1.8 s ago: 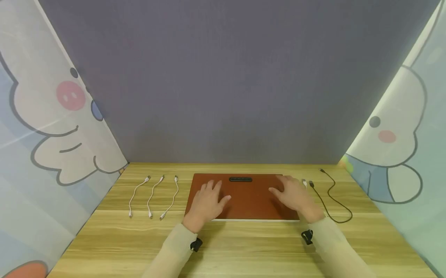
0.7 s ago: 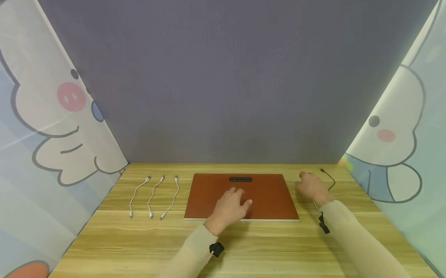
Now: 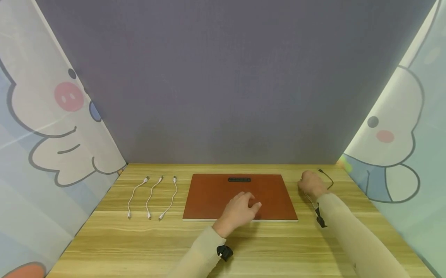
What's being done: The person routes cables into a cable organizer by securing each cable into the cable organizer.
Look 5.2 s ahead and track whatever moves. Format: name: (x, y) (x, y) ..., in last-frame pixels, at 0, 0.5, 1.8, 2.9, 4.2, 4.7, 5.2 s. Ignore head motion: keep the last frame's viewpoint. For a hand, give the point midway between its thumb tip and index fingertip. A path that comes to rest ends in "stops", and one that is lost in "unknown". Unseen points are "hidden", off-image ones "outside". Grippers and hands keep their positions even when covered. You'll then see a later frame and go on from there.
short white USB cable: (312, 203) (311, 200) (301, 204) (291, 194) (273, 187) (265, 184) (259, 188)
left hand: (259, 205) (261, 207) (269, 210) (294, 204) (287, 207) (277, 207) (267, 207)
right hand: (305, 187) (306, 187) (307, 185) (296, 178) (287, 170) (276, 167) (266, 165)

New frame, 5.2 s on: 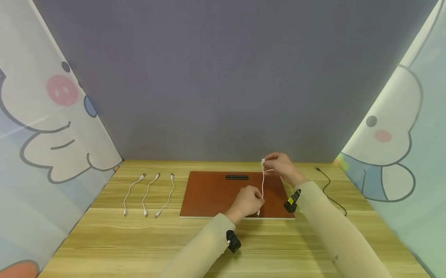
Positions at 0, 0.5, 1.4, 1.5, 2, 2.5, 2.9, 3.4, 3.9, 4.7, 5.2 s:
short white USB cable: (263, 187) (255, 186) (245, 185) (245, 185) (243, 188) (242, 187) (242, 188) stops
left hand: (265, 205) (256, 207) (243, 209) (241, 208) (242, 209) (242, 211) (246, 213) (244, 211) stops
right hand: (264, 163) (254, 162) (243, 164) (243, 165) (241, 169) (241, 171) (241, 171) (240, 171) (242, 171) (260, 167) (271, 166)

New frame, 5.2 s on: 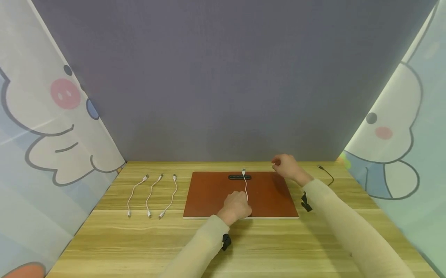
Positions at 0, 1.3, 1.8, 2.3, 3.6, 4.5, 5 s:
black USB cable: (332, 180) (332, 180) (322, 198) (322, 197) (314, 213) (305, 218) (295, 216)
left hand: (245, 213) (246, 213) (246, 213) (247, 212) (244, 212) (254, 204) (270, 204)
right hand: (274, 165) (314, 183) (312, 183) (308, 183) (285, 174) (271, 169) (262, 166)

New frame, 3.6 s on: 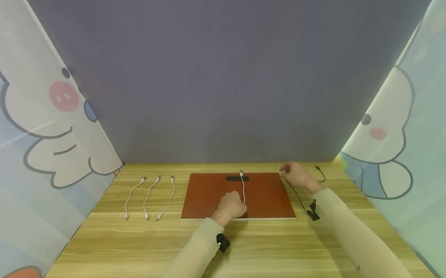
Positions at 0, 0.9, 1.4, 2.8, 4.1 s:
black USB cable: (305, 208) (294, 213) (284, 212) (272, 213) (264, 210)
left hand: (241, 213) (251, 205) (268, 205) (258, 201) (249, 204)
right hand: (283, 175) (269, 169) (260, 166) (253, 159) (245, 170)

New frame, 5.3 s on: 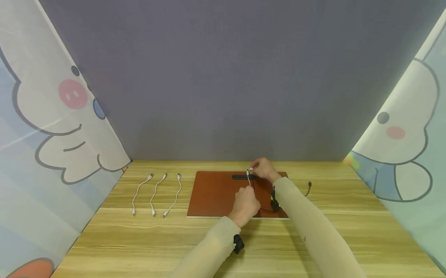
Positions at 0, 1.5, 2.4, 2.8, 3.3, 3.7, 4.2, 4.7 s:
black USB cable: (268, 211) (270, 213) (271, 212) (270, 213) (269, 212) (271, 212) (273, 212) (285, 198)
left hand: (256, 207) (216, 184) (188, 174) (180, 176) (179, 181) (180, 182) (186, 181) (191, 177)

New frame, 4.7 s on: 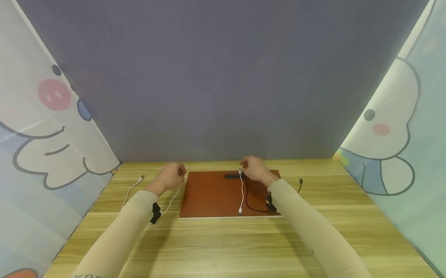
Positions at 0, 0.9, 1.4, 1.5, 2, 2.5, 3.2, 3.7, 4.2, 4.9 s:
short white USB cable: (174, 198) (192, 200) (206, 197) (209, 195) (217, 188) (223, 184) (228, 180) (231, 182) (236, 183) (237, 186)
left hand: (182, 178) (199, 178) (210, 175) (212, 174) (216, 167) (220, 158) (224, 154) (232, 157) (235, 160) (237, 166)
right hand: (240, 169) (225, 181) (212, 192) (211, 196) (214, 204) (221, 200) (230, 203) (232, 207) (239, 208) (241, 210)

